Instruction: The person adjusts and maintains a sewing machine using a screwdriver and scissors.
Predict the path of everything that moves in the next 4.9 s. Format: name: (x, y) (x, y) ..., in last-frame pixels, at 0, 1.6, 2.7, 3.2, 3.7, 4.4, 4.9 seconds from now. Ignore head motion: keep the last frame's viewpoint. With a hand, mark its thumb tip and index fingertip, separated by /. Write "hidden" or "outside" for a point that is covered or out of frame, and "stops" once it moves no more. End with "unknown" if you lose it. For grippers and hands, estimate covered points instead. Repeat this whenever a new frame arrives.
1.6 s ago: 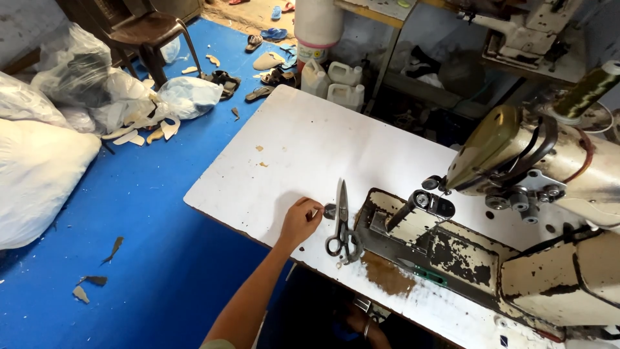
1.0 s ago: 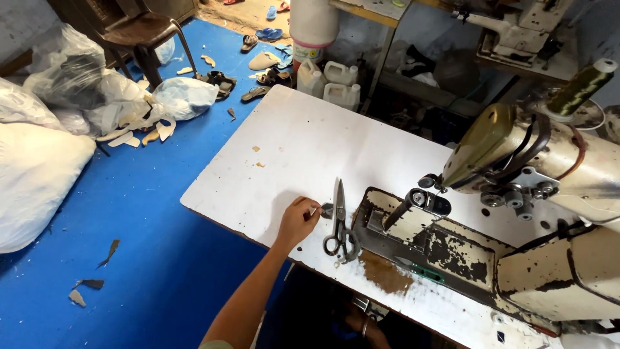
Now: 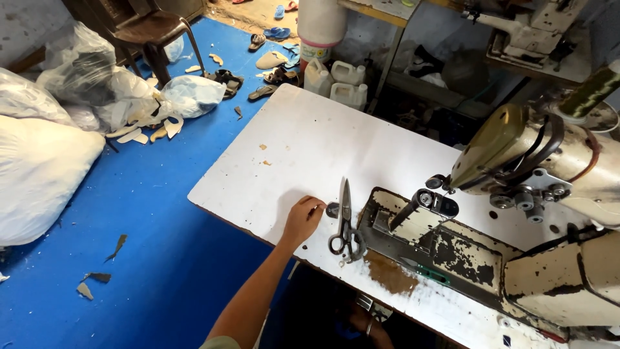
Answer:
left hand: (321, 207)/(324, 207) (322, 207)/(325, 205) (298, 213)/(310, 212) unknown

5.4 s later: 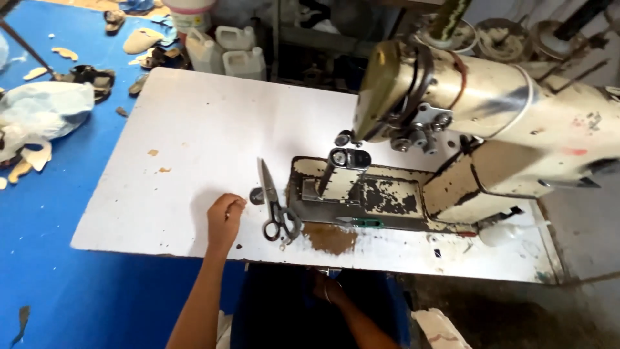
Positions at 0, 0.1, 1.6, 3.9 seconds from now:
left hand: (237, 202)/(243, 202) (240, 202)/(245, 202) (246, 204)/(250, 204) (226, 195)/(230, 198)
right hand: (313, 283)/(308, 267) (314, 281)/(310, 267) (322, 269)/(322, 264) outside

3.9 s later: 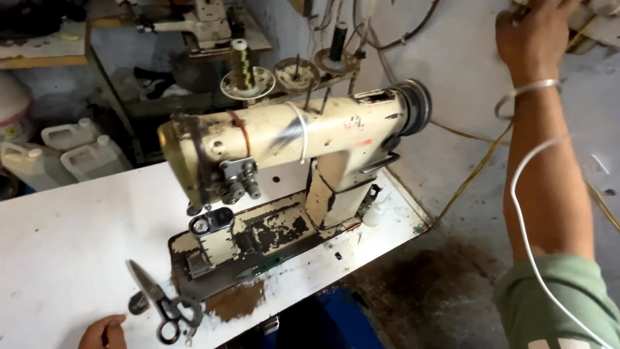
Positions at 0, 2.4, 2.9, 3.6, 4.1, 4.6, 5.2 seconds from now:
left hand: (114, 319)/(121, 320) (128, 324)/(135, 322) stops

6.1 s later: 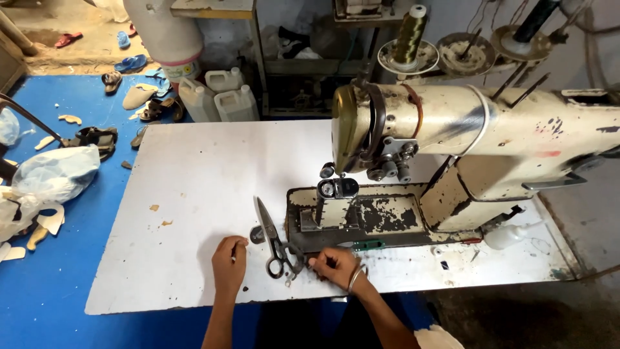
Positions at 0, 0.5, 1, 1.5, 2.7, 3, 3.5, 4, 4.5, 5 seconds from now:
right hand: (313, 261)/(320, 268) (314, 260)/(322, 268) (312, 260)/(321, 267) (313, 261)/(320, 269) (313, 261)/(321, 269) (315, 260)/(323, 268) (315, 260)/(323, 269) (363, 206)/(370, 189) (344, 191)/(348, 175) (346, 191)/(356, 173)

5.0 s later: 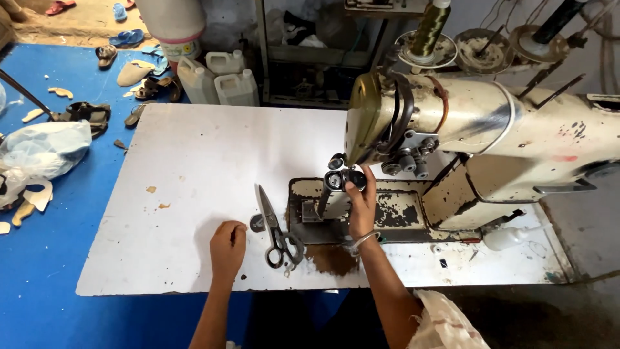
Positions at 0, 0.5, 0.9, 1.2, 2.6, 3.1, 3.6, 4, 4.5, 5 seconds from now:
left hand: (241, 227)/(244, 228) (240, 226)/(244, 227) (240, 227)/(243, 227) (241, 227)/(244, 227) (253, 218)/(254, 216) (349, 187)/(336, 178) (346, 187)/(348, 190) (337, 182)/(337, 183) (315, 196)/(313, 194) (322, 191)/(319, 197)
right hand: (350, 184)/(361, 166) (349, 183)/(357, 166) (350, 199)/(348, 194) (344, 200)/(340, 199) (348, 195)/(347, 196) (330, 231)/(327, 225) (334, 236)/(337, 238) stops

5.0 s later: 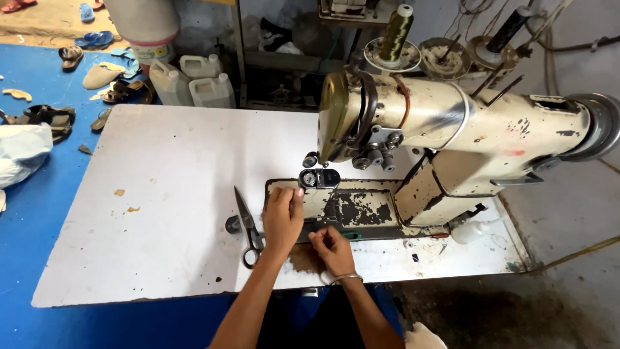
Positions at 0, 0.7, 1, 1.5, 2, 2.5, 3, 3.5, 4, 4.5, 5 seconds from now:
green-handled thread snips: (349, 237) (337, 245) (336, 244) (332, 244) (351, 236) (355, 248) (349, 231) (352, 185) (346, 180) (336, 172) (333, 170)
left hand: (299, 191)/(297, 197) (297, 196)/(295, 209) (302, 199)/(297, 212) (302, 200)/(297, 214) (293, 234)/(283, 250) (239, 217)/(236, 237) (247, 218)/(240, 238) stops
right hand: (312, 236)/(317, 241) (330, 235)/(337, 236) (338, 247)/(345, 232) (333, 247)/(335, 240) (357, 243)/(367, 240) (356, 245)/(359, 238) (356, 233)/(359, 222) (363, 187)/(371, 179) (348, 180)/(356, 173) (345, 168)/(349, 163) (343, 164)/(345, 163)

